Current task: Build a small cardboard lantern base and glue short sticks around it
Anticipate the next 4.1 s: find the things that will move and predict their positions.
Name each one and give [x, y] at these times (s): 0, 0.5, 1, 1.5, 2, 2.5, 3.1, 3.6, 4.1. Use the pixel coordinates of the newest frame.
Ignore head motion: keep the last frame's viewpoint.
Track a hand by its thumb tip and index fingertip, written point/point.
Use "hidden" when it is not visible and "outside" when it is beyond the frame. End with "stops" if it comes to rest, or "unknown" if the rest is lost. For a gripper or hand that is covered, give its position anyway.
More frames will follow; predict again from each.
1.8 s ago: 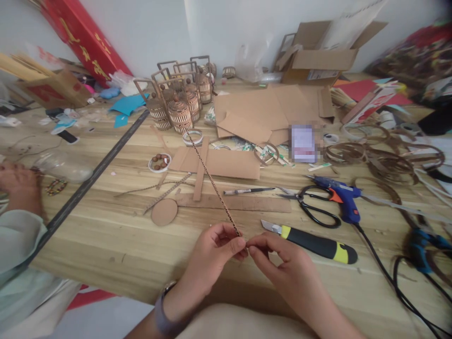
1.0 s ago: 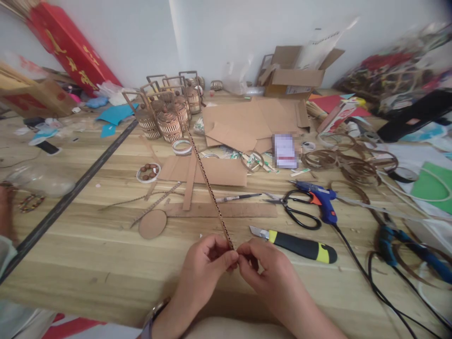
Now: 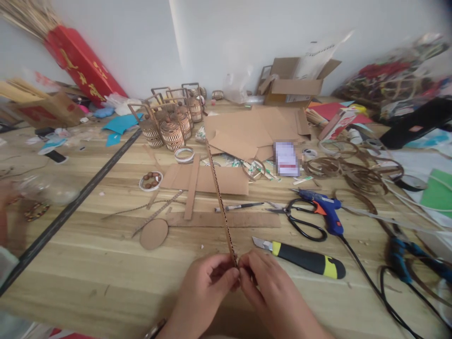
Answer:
narrow corrugated cardboard strip: [221, 204] [228, 204] [233, 198] [236, 198] [242, 194] [239, 191] [220, 201] [217, 213] [228, 220]
left hand: [241, 270]/[244, 270] [237, 272]/[245, 272] [231, 273]/[240, 273] [231, 270]/[242, 266] [233, 270]/[241, 280] [227, 270]/[233, 285] [228, 265]/[232, 283] [233, 262]/[233, 286] [222, 260]/[219, 283]
right hand: [246, 266]/[243, 279] [244, 267]/[241, 279] [240, 265]/[240, 279] [243, 262]/[242, 278] [243, 265]/[240, 275] [242, 261]/[241, 275] [243, 264]/[238, 271] [244, 265]/[240, 276] [239, 266]/[226, 267]

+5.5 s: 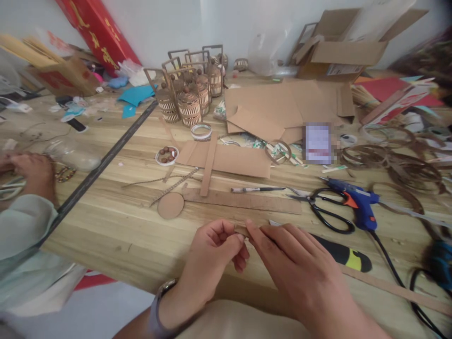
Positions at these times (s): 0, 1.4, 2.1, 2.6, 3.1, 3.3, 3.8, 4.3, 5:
narrow corrugated cardboard strip: [347, 272] [248, 255] [251, 250] [250, 250] [282, 213] [254, 201] [263, 206] stops
left hand: [243, 238]/[235, 244] [244, 265]/[239, 276] [248, 257]/[241, 268] [248, 260]/[242, 271] [239, 252]/[240, 283] [234, 236]/[242, 252] [243, 243]/[244, 250] [241, 244]/[242, 251] [236, 240]/[240, 248]
right hand: [268, 245]/[247, 224] [257, 253]/[259, 269] [261, 245]/[253, 255] [261, 248]/[255, 261] [254, 270]/[229, 264] [249, 236]/[238, 238] [253, 236]/[243, 240] [251, 237]/[242, 247] [245, 236]/[239, 245]

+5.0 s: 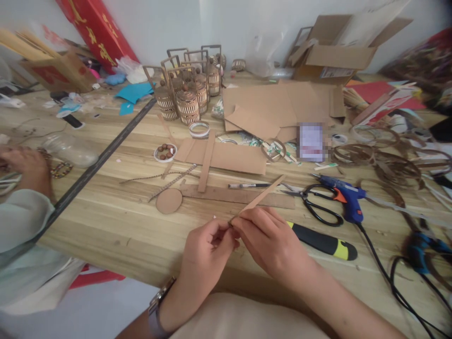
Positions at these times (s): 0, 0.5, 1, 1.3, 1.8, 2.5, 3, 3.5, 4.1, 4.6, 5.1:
narrow corrugated cardboard strip: [257, 200] [259, 202] [260, 207] [256, 203] [254, 200] [259, 203] [263, 202] [267, 204] [268, 202] [269, 203] [263, 200]
left hand: [233, 230]/[236, 238] [237, 232]/[239, 241] [233, 236]/[234, 247] [233, 237]/[236, 246] [237, 238]/[238, 246] [259, 239]/[267, 240] [271, 240]/[280, 247] [274, 247]/[286, 254] [272, 244]/[285, 247] [274, 246]/[287, 247] [266, 238]/[277, 238]
right hand: [242, 226]/[236, 236] [245, 229]/[236, 240] [244, 237]/[234, 241] [243, 228]/[237, 234] [249, 226]/[244, 231] [252, 240]/[245, 244] [264, 242]/[259, 243] [273, 242]/[267, 245] [278, 244]/[273, 253] [286, 241]/[279, 244] [270, 241]/[264, 244]

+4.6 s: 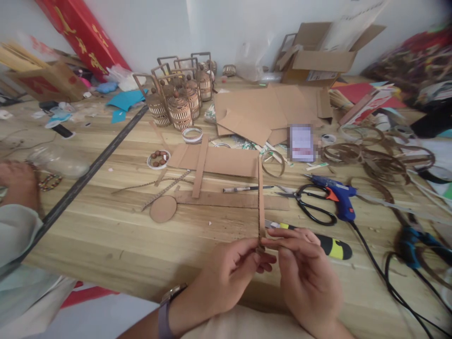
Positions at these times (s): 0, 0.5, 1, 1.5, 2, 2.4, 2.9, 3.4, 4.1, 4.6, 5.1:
narrow corrugated cardboard strip: [261, 207] [256, 204] [254, 211] [253, 209] [251, 209] [256, 214] [250, 213] [250, 219] [254, 221] [250, 221] [250, 225]
left hand: [267, 252]/[281, 251] [260, 244]/[271, 242] [262, 246]/[271, 247] [259, 246]/[271, 254] [259, 246]/[269, 252] [260, 251]/[272, 261] [257, 244]/[266, 252] [259, 249]/[268, 250] [257, 250]/[269, 260] [255, 247]/[263, 258] [259, 250]/[267, 256]
right hand: [279, 245]/[272, 250] [264, 246]/[258, 249] [269, 245]/[261, 248] [267, 245]/[258, 249] [261, 249]/[254, 250] [271, 244]/[261, 246] [262, 247]/[253, 248] [265, 246]/[256, 247] [272, 243]/[260, 245] [261, 245]/[252, 247] [267, 247]/[256, 247]

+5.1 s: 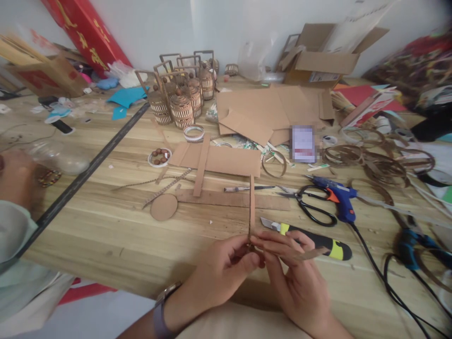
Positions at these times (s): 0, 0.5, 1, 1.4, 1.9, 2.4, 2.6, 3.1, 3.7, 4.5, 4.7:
narrow corrugated cardboard strip: [252, 224] [250, 227] [232, 217] [233, 219] [242, 226] [243, 228] [244, 228] [244, 229] [249, 232] [253, 233] [250, 228]
black and yellow utility knife: [311, 239] [311, 239] [306, 239] [301, 246] [272, 260] [271, 259] [273, 260] [296, 291] [294, 266] [335, 281] [335, 281]
left hand: [261, 250]/[269, 256] [258, 247]/[263, 263] [236, 222]/[241, 238] [232, 225]/[239, 238] [235, 234]/[238, 256] [235, 239]/[236, 263] [237, 238]/[236, 263] [240, 237]/[245, 259] [248, 241]/[247, 268] [252, 255]/[254, 268] [251, 245]/[257, 256]
right hand: [269, 247]/[258, 246] [265, 243]/[257, 242] [270, 235]/[273, 217] [278, 238]/[271, 219] [258, 251]/[240, 235] [259, 256]/[246, 251] [258, 257]/[244, 248] [266, 251]/[248, 238] [261, 255]/[258, 238] [264, 245]/[259, 249] [263, 245]/[255, 249]

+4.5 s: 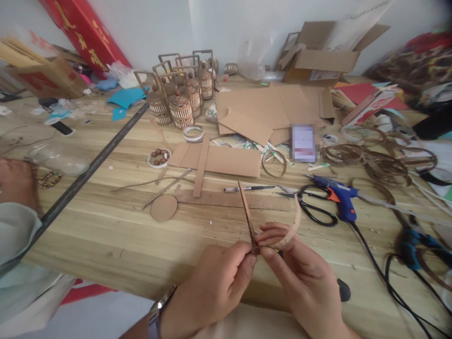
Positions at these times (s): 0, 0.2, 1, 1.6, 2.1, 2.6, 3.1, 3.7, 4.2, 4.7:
narrow corrugated cardboard strip: [252, 234] [250, 229] [251, 223] [253, 226] [251, 234] [239, 222] [243, 228] [248, 230] [250, 227] [250, 228]
black and yellow utility knife: [342, 289] [342, 289] [342, 289] [342, 289] [342, 289] [289, 260] [281, 266] [267, 258] [275, 262] [298, 267]
left hand: [251, 256]/[253, 269] [250, 246]/[256, 257] [249, 242]/[255, 259] [252, 242]/[253, 263] [254, 248]/[249, 272] [237, 224]/[244, 241] [237, 235]/[242, 253] [238, 238]/[241, 260] [242, 240]/[250, 259] [242, 238]/[245, 258]
right hand: [264, 246]/[258, 250] [262, 245]/[254, 249] [265, 243]/[253, 248] [264, 245]/[256, 247] [266, 243]/[258, 242] [262, 255]/[265, 233] [272, 258]/[260, 234] [262, 258]/[244, 243] [266, 259]/[245, 238] [273, 252]/[250, 232]

